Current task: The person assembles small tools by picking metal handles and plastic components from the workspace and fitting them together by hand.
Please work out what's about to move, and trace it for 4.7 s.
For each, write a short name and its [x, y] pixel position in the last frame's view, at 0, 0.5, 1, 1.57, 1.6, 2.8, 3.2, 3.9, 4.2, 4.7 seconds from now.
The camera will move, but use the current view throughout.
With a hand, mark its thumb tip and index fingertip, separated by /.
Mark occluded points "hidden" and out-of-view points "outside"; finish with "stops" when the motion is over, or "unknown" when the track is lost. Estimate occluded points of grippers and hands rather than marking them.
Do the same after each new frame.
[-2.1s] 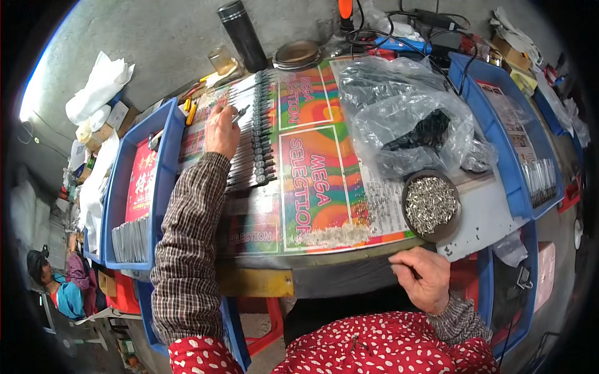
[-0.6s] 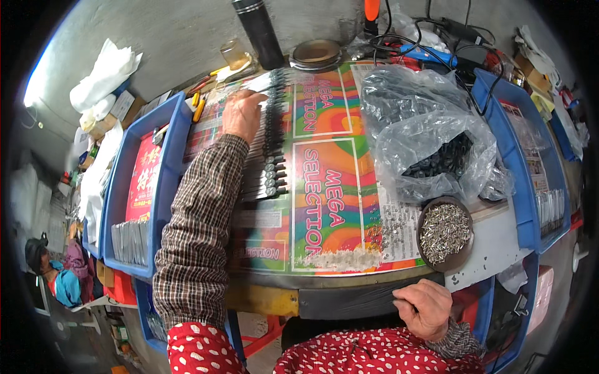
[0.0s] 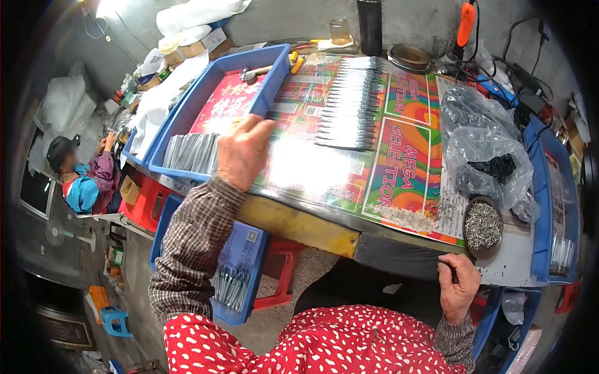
silver metal compass leg: hidden hidden hidden hidden hidden [309, 181] [358, 237] [430, 292] [435, 291] [435, 291]
silver metal compass leg: hidden hidden hidden hidden hidden [560, 245] [552, 254] [441, 295] stops
left hand: [265, 133]/[273, 126] [213, 144]/[215, 127] [198, 133]/[199, 124] [192, 128]/[192, 124] [192, 126]/[192, 122] [308, 184]/[311, 173] [358, 230]/[365, 220] [434, 290]/[437, 285] [436, 294]/[439, 289] [436, 294]/[437, 289]
right hand: [440, 265]/[445, 260] [441, 264]/[444, 259] [461, 273]/[468, 268] [560, 247]/[560, 244] [563, 246]/[563, 242] [559, 248]/[561, 245] [551, 250]/[554, 249] [433, 303]/[444, 273] stops

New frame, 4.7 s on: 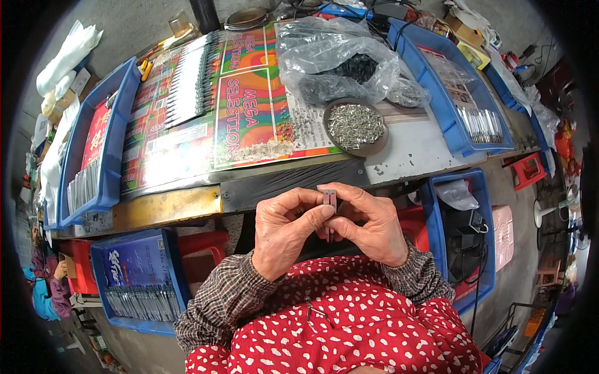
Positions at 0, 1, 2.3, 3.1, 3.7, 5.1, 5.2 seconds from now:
silver metal compass leg: [327, 208] [324, 205] [299, 195] [288, 194] [299, 205] [312, 221] [310, 224]
silver metal compass leg: [333, 209] [330, 205] [302, 198] [291, 196] [301, 208] [314, 223] [312, 226]
black plastic compass head: hidden hidden hidden [353, 71] [347, 174] [328, 215] [328, 216]
left hand: [328, 209]/[329, 205] [327, 203]/[329, 200] [302, 200]/[303, 185] [291, 200]/[289, 185] [299, 212]/[300, 196] [313, 229]/[317, 212] [314, 229]/[317, 212]
right hand: [330, 222]/[322, 184] [330, 216]/[319, 179] [366, 79]/[367, 74] [354, 75]/[357, 68] [344, 183]/[344, 162] [331, 221]/[322, 205] [329, 220]/[324, 207]

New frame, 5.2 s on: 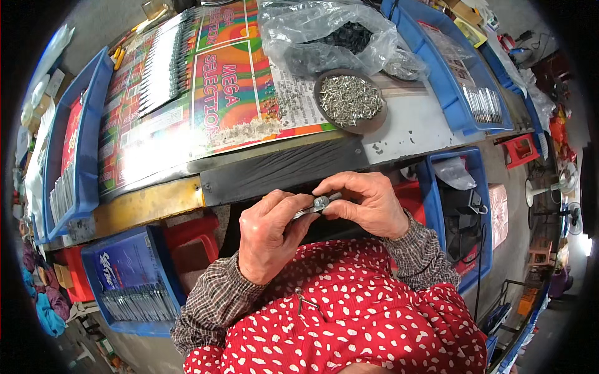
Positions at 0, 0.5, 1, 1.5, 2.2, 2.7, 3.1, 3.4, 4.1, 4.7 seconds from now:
silver metal compass leg: [303, 211] [307, 218] [306, 216] [294, 203] [286, 201] [295, 207] [304, 211] [308, 211] hidden hidden
silver metal compass leg: [305, 213] [309, 220] [308, 218] [295, 205] [288, 203] [297, 209] [306, 213] [309, 213] hidden hidden
black plastic compass head: [323, 201] [322, 211] [320, 209] [310, 195] [303, 192] [311, 198] [316, 205] [317, 204] [312, 203] [308, 187]
tiny silver screw: hidden hidden hidden hidden hidden [336, 171] [317, 198] [316, 198] hidden hidden
left hand: [308, 216]/[310, 198] [311, 222]/[310, 206] [309, 219]/[310, 203] [297, 204]/[298, 189] [290, 203]/[288, 188] [299, 212]/[297, 195] [306, 218]/[305, 200] [306, 216]/[309, 198] [301, 217]/[307, 196] [297, 199]/[296, 183]
right hand: [325, 206]/[318, 192] [325, 216]/[319, 202] [323, 214]/[318, 200] [356, 160]/[360, 143] [355, 142]/[356, 126] [340, 173]/[346, 164] [321, 201]/[326, 192] [321, 202]/[326, 191] [324, 212]/[321, 198] [355, 141]/[361, 121]

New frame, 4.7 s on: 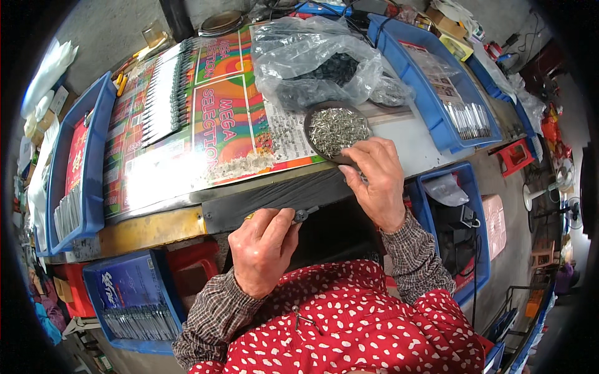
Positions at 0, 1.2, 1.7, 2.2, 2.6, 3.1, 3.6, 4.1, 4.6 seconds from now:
silver metal compass leg: hidden [291, 232] [296, 233] [296, 228] [295, 224] [218, 163] [169, 120] [165, 73] hidden
silver metal compass leg: hidden [293, 234] [298, 235] [297, 230] [296, 226] [219, 165] [170, 122] [166, 75] hidden
black plastic compass head: [301, 215] [305, 224] [307, 226] [304, 225] [304, 219] [225, 157] [176, 116] [172, 69] hidden
left hand: [292, 226]/[290, 212] [295, 237]/[294, 222] [300, 238]/[299, 224] [297, 237]/[298, 220] [295, 231]/[293, 216] [294, 225]/[296, 210] [173, 124]/[170, 113] [161, 79]/[167, 68] [171, 66]/[176, 57]
right hand: [345, 169]/[350, 150] [324, 217]/[327, 208] [315, 229]/[320, 220] [316, 234]/[313, 226] [315, 216]/[316, 198] [304, 212]/[301, 211] [310, 187]/[310, 176] [305, 205]/[306, 192] [305, 215]/[304, 194]

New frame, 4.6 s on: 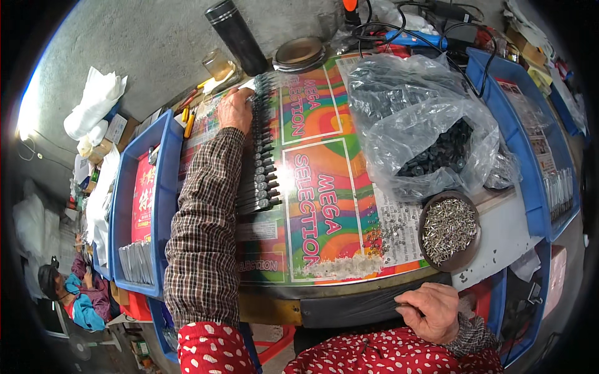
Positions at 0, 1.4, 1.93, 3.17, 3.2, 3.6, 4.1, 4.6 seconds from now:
silver metal compass leg: hidden hidden hidden hidden hidden hidden [221, 281] [315, 325]
silver metal compass leg: hidden hidden hidden hidden hidden hidden [557, 171] [546, 219]
left hand: [246, 104]/[250, 93] [161, 228]/[162, 220] [152, 232]/[151, 225] [141, 223]/[139, 230] [141, 223]/[140, 230] [125, 228]/[122, 220] [216, 271]/[213, 258] [313, 318]/[315, 314]
right hand: [396, 308]/[401, 295] [406, 287]/[407, 282] [412, 293]/[413, 288] [559, 177]/[558, 167] [558, 176]/[557, 166] [555, 172]/[552, 157] [558, 178]/[559, 171] [541, 221]/[544, 218]

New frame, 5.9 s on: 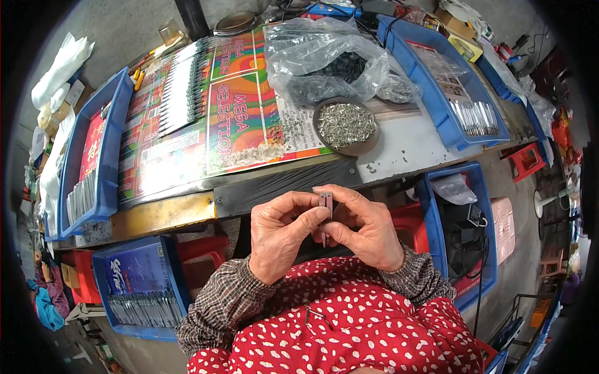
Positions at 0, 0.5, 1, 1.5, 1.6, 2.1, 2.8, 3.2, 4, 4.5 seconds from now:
silver metal compass leg: [323, 211] [322, 213] [321, 197] [312, 113] [312, 104] [306, 125] [309, 176] [296, 174] [279, 177] [280, 180]
silver metal compass leg: [329, 211] [329, 213] [328, 197] [321, 113] [321, 105] [314, 125] [313, 178] [299, 177] [282, 180] [282, 183]
left hand: [321, 210]/[326, 202] [322, 211]/[325, 204] [322, 190]/[325, 184] [317, 99]/[319, 95] [317, 91]/[318, 86] [308, 117]/[307, 112] [313, 186]/[309, 171] [300, 180]/[297, 164] [282, 185]/[281, 166] [283, 187]/[281, 170]
right hand: [324, 227]/[317, 187] [324, 227]/[316, 186] [322, 210]/[316, 168] [312, 132]/[304, 77] [312, 119]/[307, 67] [308, 139]/[304, 88] [322, 178]/[317, 161] [330, 151]/[328, 137] [353, 67]/[354, 66] [353, 68]/[356, 68]

